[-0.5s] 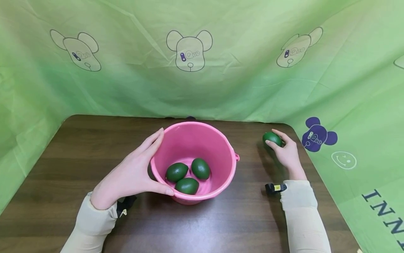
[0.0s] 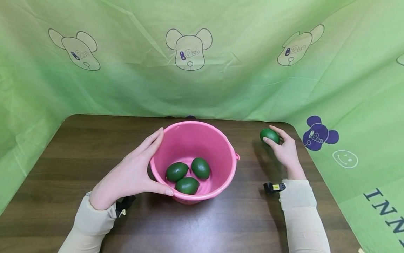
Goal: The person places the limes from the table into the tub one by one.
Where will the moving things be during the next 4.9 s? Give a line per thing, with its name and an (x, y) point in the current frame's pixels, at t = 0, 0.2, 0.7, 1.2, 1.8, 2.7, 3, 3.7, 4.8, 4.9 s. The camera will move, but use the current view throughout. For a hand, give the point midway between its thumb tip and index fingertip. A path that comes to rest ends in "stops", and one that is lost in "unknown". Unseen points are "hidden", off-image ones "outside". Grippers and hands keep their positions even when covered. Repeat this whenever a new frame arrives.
green lime: (270, 137) (268, 136) (266, 132) (265, 129) (264, 125) (257, 123) (254, 123) (248, 124) (237, 128) (235, 128)
right hand: (278, 131) (277, 129) (275, 126) (275, 123) (274, 120) (266, 119) (263, 119) (257, 121) (245, 127) (243, 127)

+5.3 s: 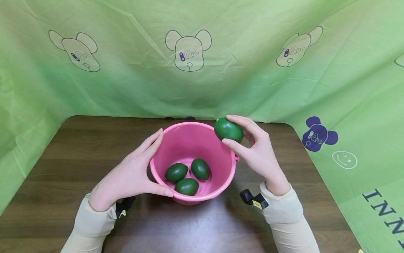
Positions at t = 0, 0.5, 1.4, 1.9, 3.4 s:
green lime: (229, 131) (222, 131) (212, 132) (206, 135) (191, 159)
right hand: (237, 130) (230, 131) (218, 132) (213, 136) (211, 133)

